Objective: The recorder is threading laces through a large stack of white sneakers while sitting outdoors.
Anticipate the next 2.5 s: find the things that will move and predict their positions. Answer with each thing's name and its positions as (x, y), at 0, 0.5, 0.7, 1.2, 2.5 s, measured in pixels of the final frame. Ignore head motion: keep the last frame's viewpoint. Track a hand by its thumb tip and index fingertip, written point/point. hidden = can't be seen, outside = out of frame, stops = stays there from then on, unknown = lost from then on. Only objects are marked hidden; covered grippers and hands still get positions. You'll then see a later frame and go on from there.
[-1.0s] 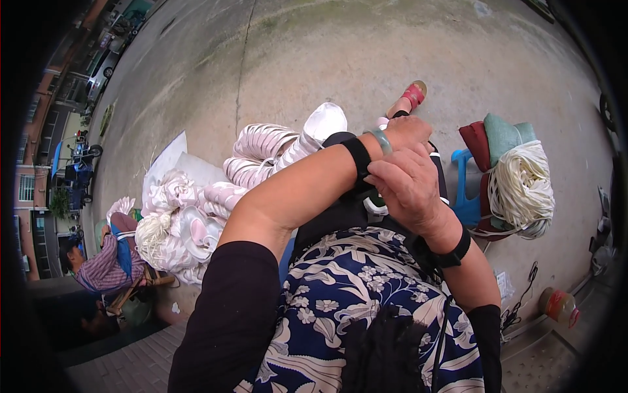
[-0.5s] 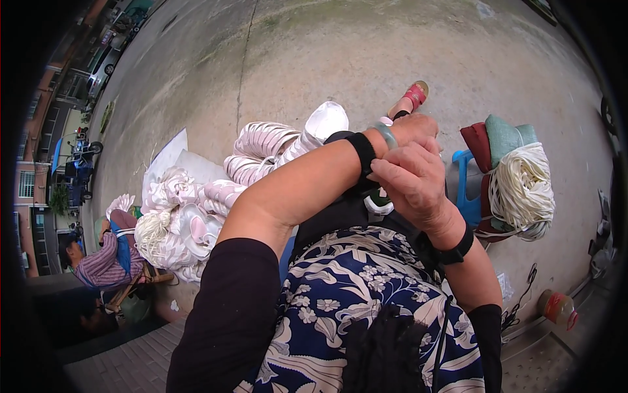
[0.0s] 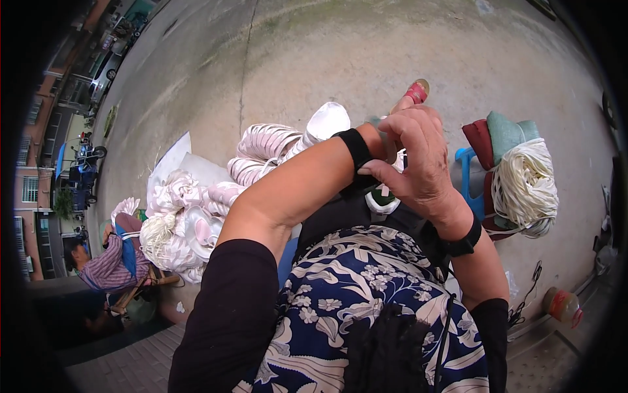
left hand: (444, 148)/(444, 144) (452, 113)/(448, 127) (448, 100)/(445, 118) (399, 60)/(407, 68) (401, 25)/(416, 31)
right hand: (375, 165)/(386, 127) (377, 164)/(371, 154) (381, 165)/(367, 152) (439, 103)/(429, 89) (374, 168)/(381, 137)

